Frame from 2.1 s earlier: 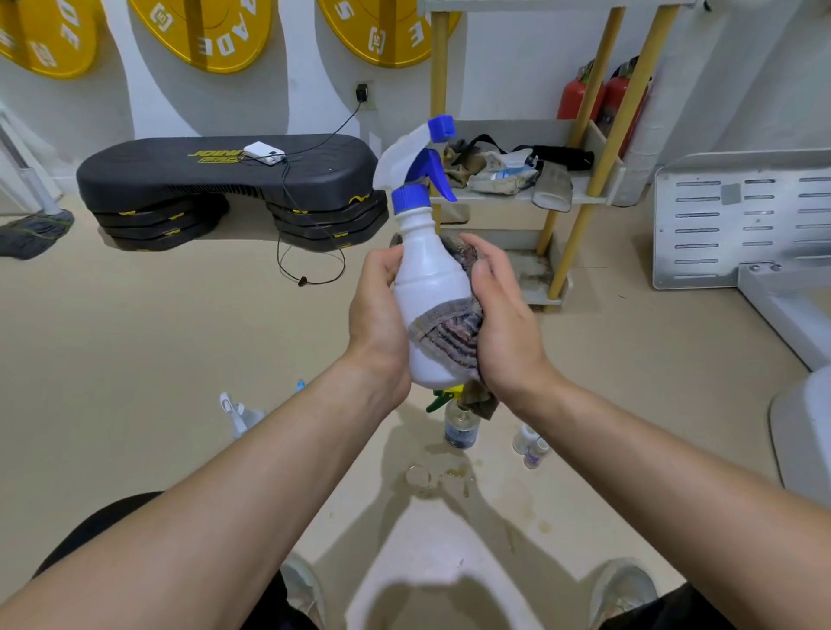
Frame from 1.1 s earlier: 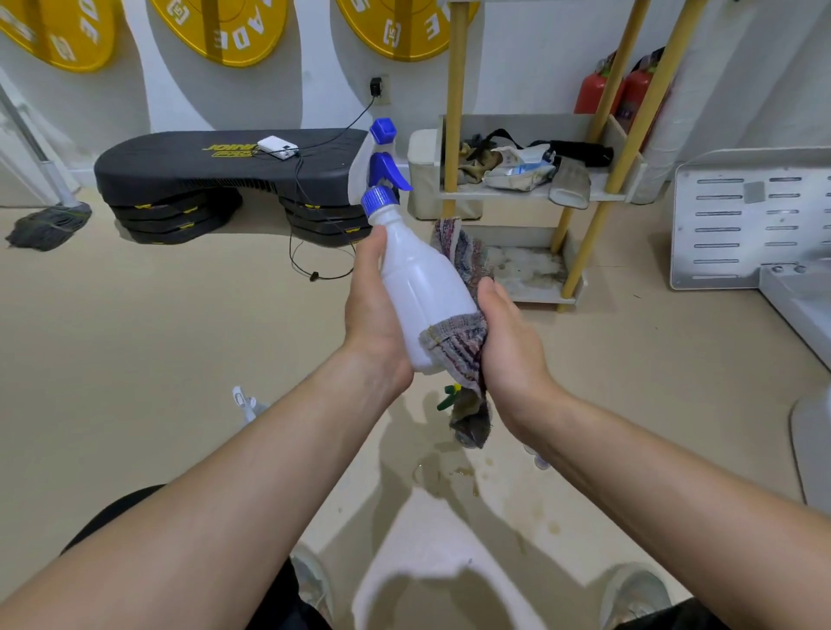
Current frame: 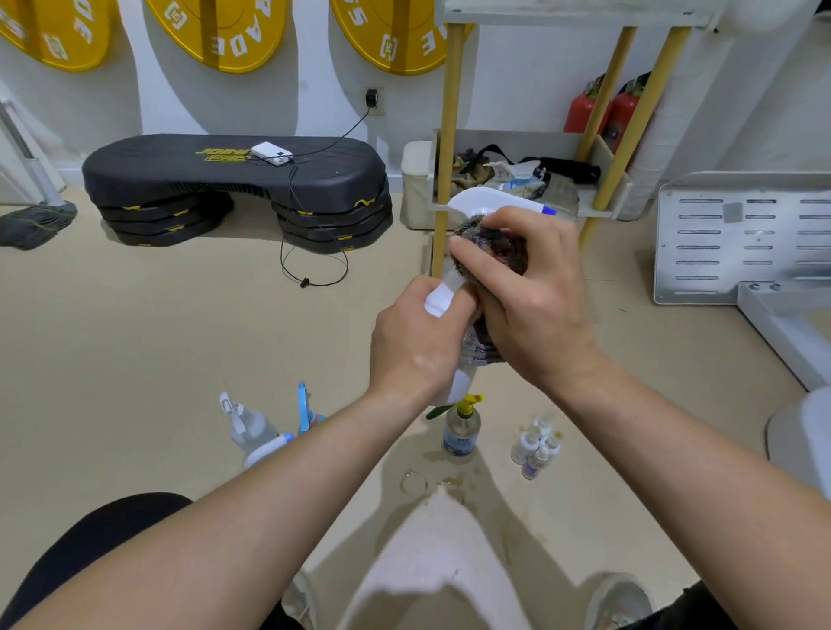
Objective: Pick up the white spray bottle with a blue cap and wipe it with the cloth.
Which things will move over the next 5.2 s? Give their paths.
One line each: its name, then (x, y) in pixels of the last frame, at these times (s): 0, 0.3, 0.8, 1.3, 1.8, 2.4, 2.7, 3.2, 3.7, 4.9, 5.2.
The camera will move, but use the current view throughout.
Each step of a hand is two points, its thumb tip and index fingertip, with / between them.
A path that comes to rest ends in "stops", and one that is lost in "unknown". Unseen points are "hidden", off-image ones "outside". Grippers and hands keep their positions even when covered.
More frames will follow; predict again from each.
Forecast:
white spray bottle with blue cap: (448, 294) (451, 317) (408, 285) (380, 263) (387, 255) (400, 251) (396, 262) (410, 258) (420, 268) (446, 308) (432, 320)
gray striped cloth: (484, 305) (470, 326) (449, 349) (432, 318) (441, 331) (448, 336) (490, 261) (460, 371) (459, 350) (458, 269) (437, 278)
left hand: (472, 279)/(453, 309) (436, 287)/(433, 320) (418, 242)/(410, 271) (371, 230)/(399, 255) (382, 215)/(392, 242) (399, 214)/(386, 222) (391, 223)/(392, 243) (411, 221)/(397, 225) (425, 237)/(410, 236) (448, 258)/(452, 294) (434, 263)/(475, 276)
right hand: (486, 250)/(473, 231) (469, 283)/(454, 254) (464, 300)/(454, 266) (450, 308)/(447, 300) (461, 302)/(471, 299) (470, 298)/(487, 287) (471, 313)/(484, 289) (463, 314)/(458, 312) (467, 340)/(481, 318) (467, 284)/(449, 243) (452, 294)/(435, 244)

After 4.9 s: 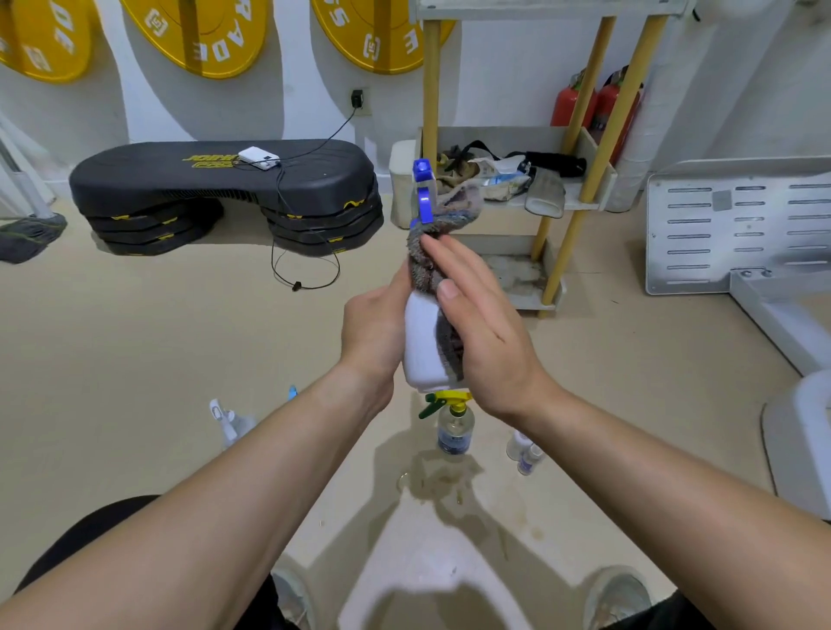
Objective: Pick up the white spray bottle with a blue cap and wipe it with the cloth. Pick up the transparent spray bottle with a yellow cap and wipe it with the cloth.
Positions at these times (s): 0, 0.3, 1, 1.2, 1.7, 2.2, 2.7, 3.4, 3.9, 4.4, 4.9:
white spray bottle with blue cap: (423, 307) (410, 319) (422, 298) (407, 313) (421, 326) (341, 380) (322, 480) (314, 477) (315, 472) (325, 476) (325, 476)
gray striped cloth: (432, 266) (412, 277) (445, 271) (414, 265) (456, 405) (404, 449) (366, 523) (344, 497) (344, 500) (436, 517) (496, 447)
left hand: (425, 256)/(431, 292) (411, 261)/(451, 273) (413, 250)/(430, 278) (407, 256)/(438, 275) (438, 277)/(421, 292) (351, 349)/(331, 344) (342, 470)/(323, 465) (333, 466)/(312, 465) (327, 468)/(306, 468) (399, 478)/(395, 481) (453, 422)/(414, 396)
right hand: (441, 282)/(424, 240) (426, 292)/(410, 242) (448, 274)/(445, 234) (422, 294)/(419, 244) (453, 311)/(423, 336) (390, 393)/(372, 405) (347, 484)/(338, 494) (336, 467)/(323, 474) (337, 470)/(327, 475) (431, 475)/(427, 487) (503, 434)/(512, 420)

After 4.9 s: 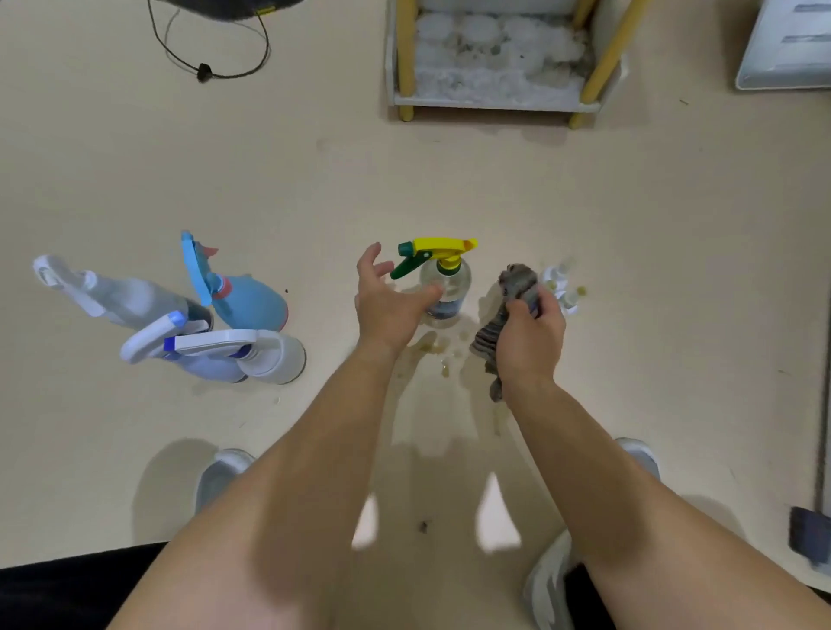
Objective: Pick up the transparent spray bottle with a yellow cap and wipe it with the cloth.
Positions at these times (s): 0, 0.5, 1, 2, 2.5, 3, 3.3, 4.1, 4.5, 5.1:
gray striped cloth: (501, 318) (440, 228) (478, 280) (592, 193) hidden hidden hidden outside (602, 50) (566, 101)
transparent spray bottle with yellow cap: (445, 282) (442, 277) (439, 276) (489, 96) hidden (594, 46) outside outside outside outside
left hand: (441, 285)/(383, 245) (451, 254)/(442, 249) (447, 270)/(438, 241) unknown
right hand: (514, 301)/(528, 280) (468, 245)/(455, 231) (500, 244)/(489, 269) (589, 43)/(544, 118) unknown

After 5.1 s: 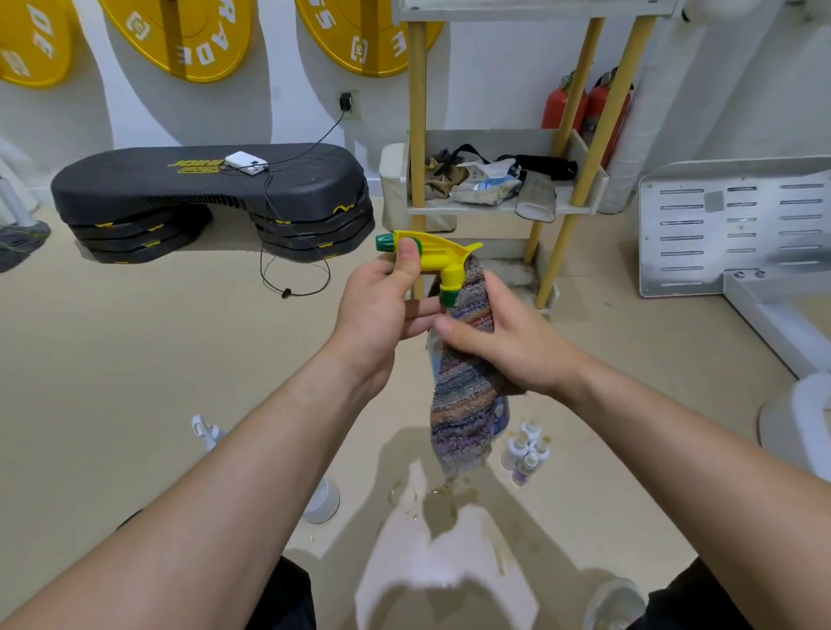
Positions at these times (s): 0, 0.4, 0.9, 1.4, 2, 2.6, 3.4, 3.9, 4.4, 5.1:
gray striped cloth: (465, 370) (464, 374) (464, 334) (486, 319) (483, 330) (484, 327) (474, 297) (487, 292) (486, 283) (427, 288)
transparent spray bottle with yellow cap: (461, 338) (475, 348) (481, 328) (487, 336) (495, 336) (497, 335) (473, 320) (481, 319) (475, 313) (429, 308)
left hand: (411, 237)/(445, 252) (440, 248)/(467, 267) (455, 241)/(463, 271) (513, 396)/(517, 350) (533, 379)/(495, 333) (538, 380)/(512, 329) (508, 366)/(503, 320) (518, 359)/(509, 316) (431, 256)/(494, 282) (417, 278)/(459, 271)
right hand: (431, 323)/(439, 287) (431, 333)/(449, 292) (457, 266)/(470, 260) (455, 272)/(479, 275) (463, 268)/(481, 281) (464, 250)/(480, 268) (482, 258)/(477, 255) (508, 241)/(482, 253) (527, 260)/(514, 245) (424, 305)/(434, 256)

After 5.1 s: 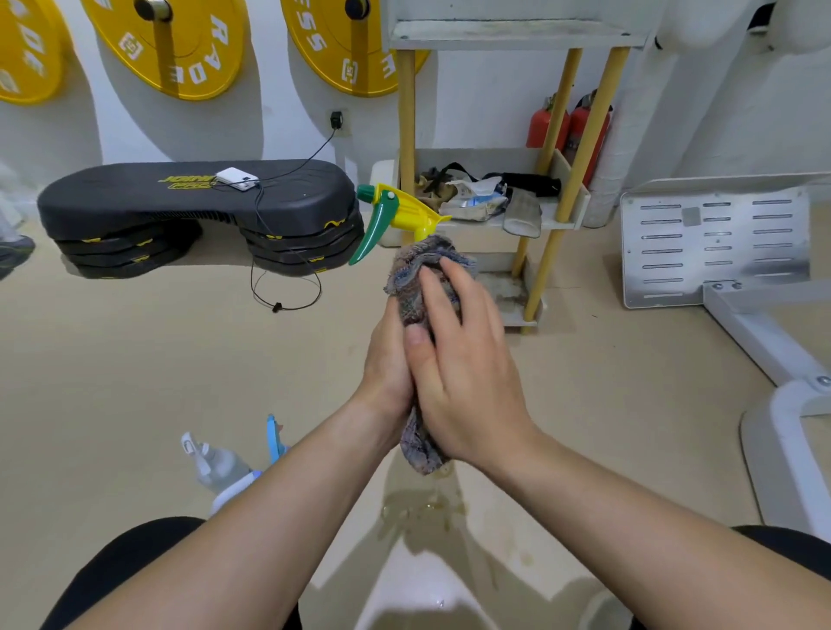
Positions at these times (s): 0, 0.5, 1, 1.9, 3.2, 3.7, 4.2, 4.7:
gray striped cloth: (418, 305) (450, 344) (438, 294) (430, 348) (417, 324) (430, 377) (439, 380) (404, 357)
transparent spray bottle with yellow cap: (421, 325) (422, 312) (429, 314) (419, 322) (414, 324) (405, 325) (400, 334) (370, 332)
left hand: (408, 295)/(449, 289) (417, 257)/(459, 275) (427, 267)/(466, 292) (421, 268)/(456, 280) (413, 266)/(452, 290) (398, 250)/(433, 283) (385, 235)/(428, 267) (352, 240)/(409, 272)
right hand: (416, 323)/(424, 274) (453, 296)/(438, 266) (439, 296)/(453, 253) (431, 290)/(425, 264) (416, 327)/(435, 292) (427, 300)/(414, 277) (424, 292)/(403, 287) (392, 339)/(398, 275)

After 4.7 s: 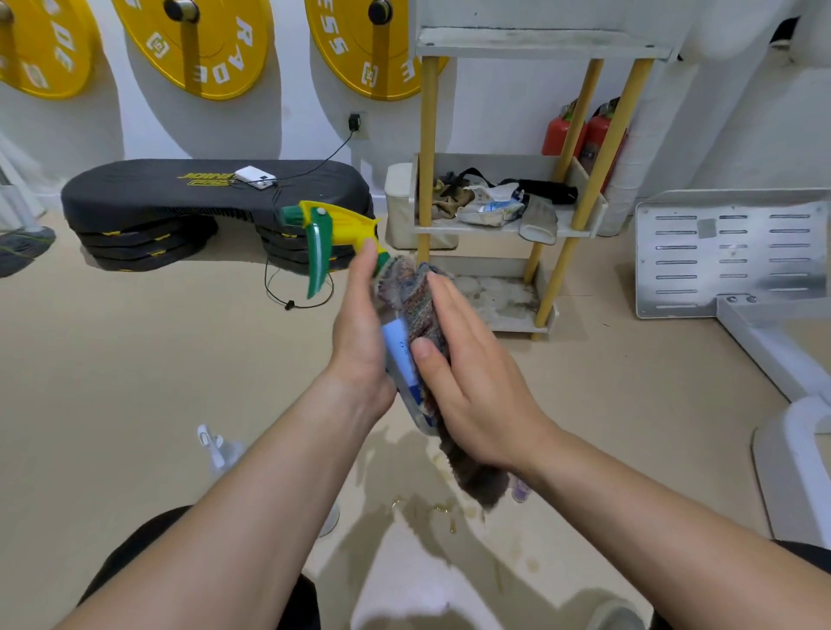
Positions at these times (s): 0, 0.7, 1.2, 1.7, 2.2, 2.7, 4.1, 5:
gray striped cloth: (428, 357) (454, 422) (421, 394) (425, 378) (447, 401) (419, 407) (358, 552) (310, 603)
transparent spray bottle with yellow cap: (396, 331) (422, 329) (396, 305) (385, 295) (400, 311) (392, 294) (310, 512) (283, 550)
left hand: (382, 241)/(435, 274) (411, 262)/(417, 287) (352, 238)/(378, 265) (331, 239)/(372, 269) (343, 253)/(392, 278) (337, 229)/(369, 257) (318, 482)/(315, 480) (280, 542)/(259, 537)
right hand: (418, 339)/(425, 277) (459, 323)/(429, 344) (463, 327)/(426, 342) (466, 307)/(424, 323) (486, 290)/(442, 309) (482, 303)/(421, 315) (337, 497)/(337, 514) (306, 556)/(295, 570)

